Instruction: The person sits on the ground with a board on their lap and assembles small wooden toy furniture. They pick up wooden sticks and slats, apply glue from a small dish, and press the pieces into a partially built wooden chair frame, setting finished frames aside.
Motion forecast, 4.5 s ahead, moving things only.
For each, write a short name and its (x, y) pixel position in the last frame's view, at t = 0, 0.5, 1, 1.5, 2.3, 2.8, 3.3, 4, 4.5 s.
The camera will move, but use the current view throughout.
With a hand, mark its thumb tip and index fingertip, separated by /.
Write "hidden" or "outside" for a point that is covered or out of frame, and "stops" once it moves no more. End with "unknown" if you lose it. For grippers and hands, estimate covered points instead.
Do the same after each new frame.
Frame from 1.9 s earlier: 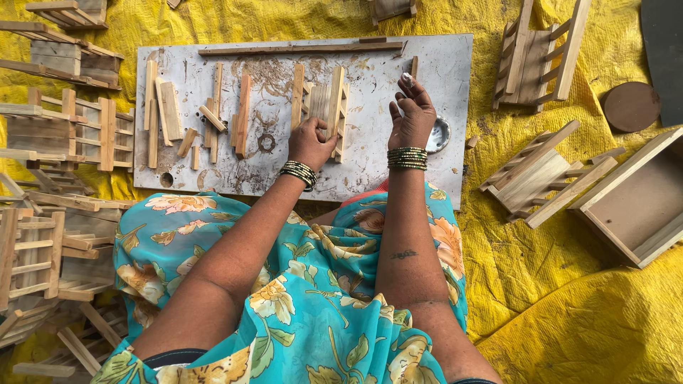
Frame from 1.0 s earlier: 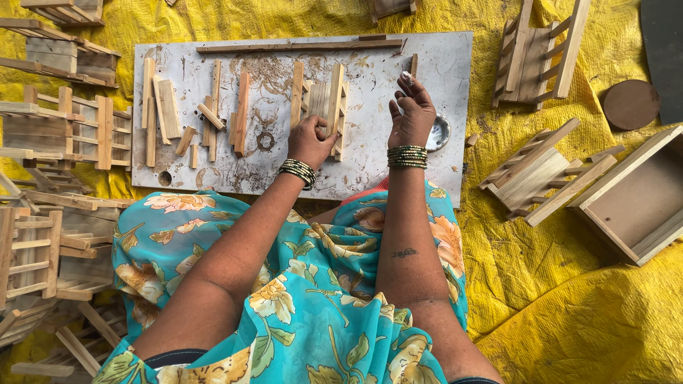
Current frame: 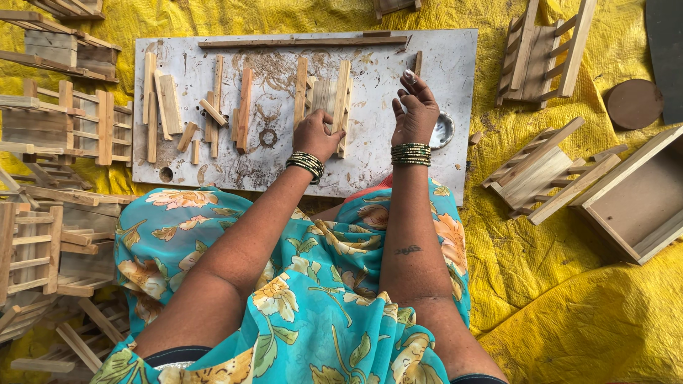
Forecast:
left hand: (343, 134)/(330, 124) (326, 93)/(328, 86) (338, 80)/(338, 55) (346, 86)/(346, 62) (348, 87)/(346, 62) (348, 88)/(346, 62) (346, 85)/(345, 60) (245, 96)/(251, 70) (179, 138)/(190, 135)
right hand: (402, 99)/(410, 74) (386, 100)/(391, 75) (361, 84)/(379, 59) (354, 91)/(368, 64) (355, 90)/(367, 64) (354, 89)/(366, 64) (352, 89)/(365, 61) (387, 96)/(411, 72) (394, 139)/(411, 113)

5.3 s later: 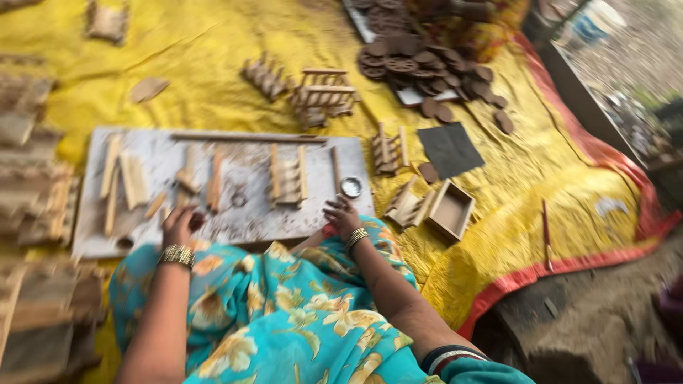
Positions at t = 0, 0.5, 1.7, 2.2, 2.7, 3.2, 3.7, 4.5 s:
small wooden frame with two top rails: (287, 176) (287, 176) (287, 176) (288, 175) (286, 179) (289, 183) (288, 183) (346, 166)
left hand: (194, 194)/(202, 191) (219, 186)/(224, 185) (273, 203)/(270, 187) (275, 213)/(276, 192) (277, 208)/(279, 195) (277, 213)/(280, 203) (271, 205)/(279, 201) (248, 199)/(260, 195)
right hand: (332, 198)/(334, 181) (325, 206)/(329, 192) (304, 203)/(309, 177) (305, 202)/(309, 183) (301, 194)/(309, 184) (301, 193)/(307, 189) (302, 196)/(309, 191) (349, 188)/(356, 184)

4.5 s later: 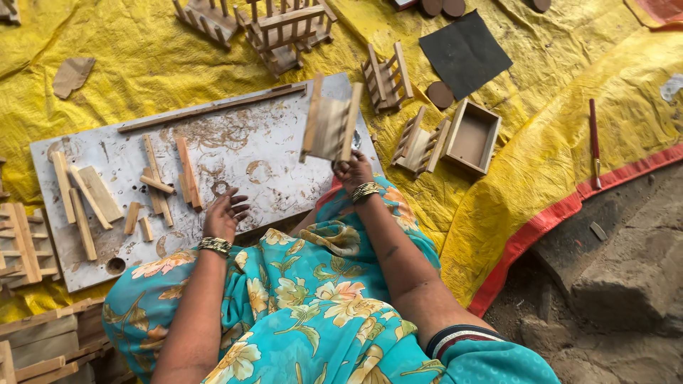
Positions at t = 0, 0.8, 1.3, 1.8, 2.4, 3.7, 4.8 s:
small wooden frame with two top rails: (331, 124) (444, 127) (444, 134) (444, 134) (445, 139) (434, 147) (434, 147)
left hand: (227, 190)/(240, 180) (184, 196)/(199, 185) (183, 198)/(196, 187) (183, 198)/(197, 187) (187, 193)/(201, 186) (209, 195)/(217, 189) (216, 186)/(223, 180)
right hand: (342, 147)/(351, 139) (425, 140)/(426, 146) (423, 148)/(421, 157) (420, 152)/(422, 160) (414, 139)/(422, 143) (317, 143)/(325, 128) (284, 160)/(287, 143)

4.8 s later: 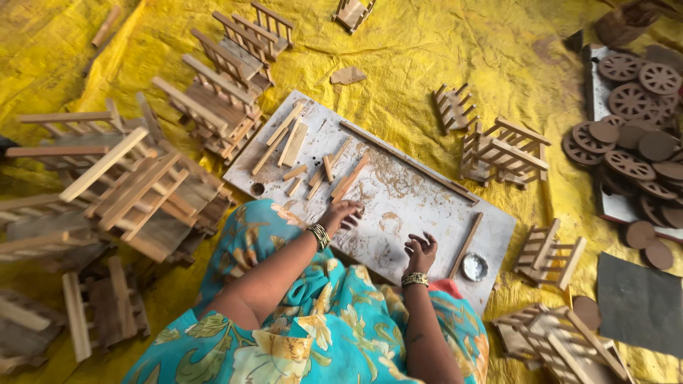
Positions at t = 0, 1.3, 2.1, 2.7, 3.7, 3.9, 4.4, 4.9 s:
left hand: (359, 204)/(365, 204) (113, 280)/(120, 275) (308, 206)/(309, 204) (341, 167)/(346, 166) (328, 152)/(331, 147) (322, 152)/(326, 147) (321, 157)/(325, 149) (321, 158)/(323, 150)
right hand: (415, 233)/(428, 224) (642, 307)/(647, 303) (456, 182)/(474, 155) (409, 137)/(414, 128) (348, 33)/(354, 26) (351, 31)/(361, 27) (364, 34)/(371, 24) (360, 34)/(379, 22)

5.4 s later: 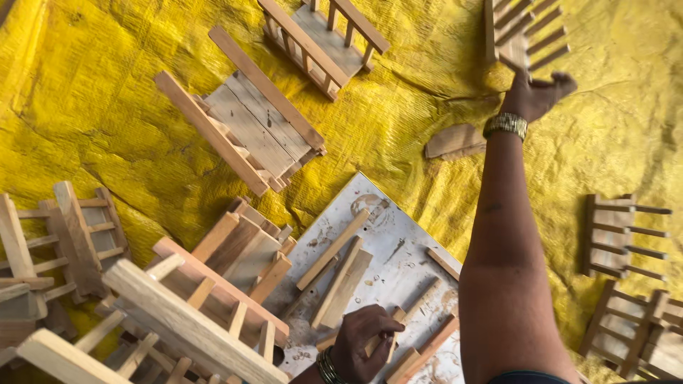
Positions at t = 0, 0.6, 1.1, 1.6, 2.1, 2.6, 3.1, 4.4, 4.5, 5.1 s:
small wooden base with upright pegs: (521, 32) (519, 77) (558, 260) outside outside outside stops
left hand: (387, 338)/(398, 329) (397, 345)/(407, 339) (417, 352)/(424, 350) (390, 338)/(396, 341) outside outside outside outside outside outside
right hand: (525, 61)/(564, 62) (546, 103)/(538, 98) (599, 286)/(604, 279) outside outside outside outside outside outside outside

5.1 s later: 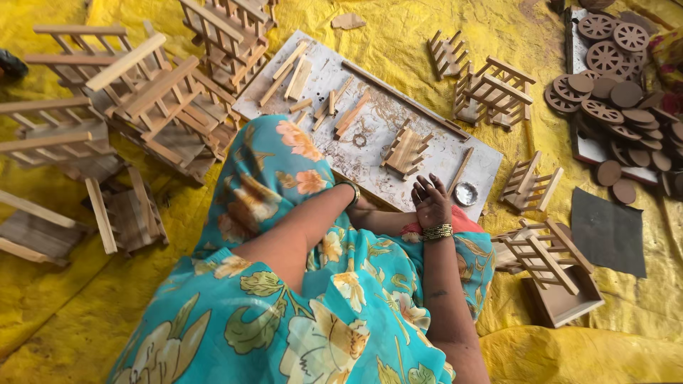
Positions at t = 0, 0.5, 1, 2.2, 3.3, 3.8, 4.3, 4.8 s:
left hand: (382, 217)/(376, 219) (385, 201)/(388, 205) (306, 109)/(298, 106) (291, 92)/(291, 93) (289, 80)/(281, 74) (294, 83)/(286, 74) (307, 95)/(300, 77) (342, 144)/(337, 130)
right hand: (428, 180)/(430, 167) (425, 179)/(428, 167) (430, 180)/(430, 169) (436, 179)/(426, 165) (427, 175)/(416, 164) stops

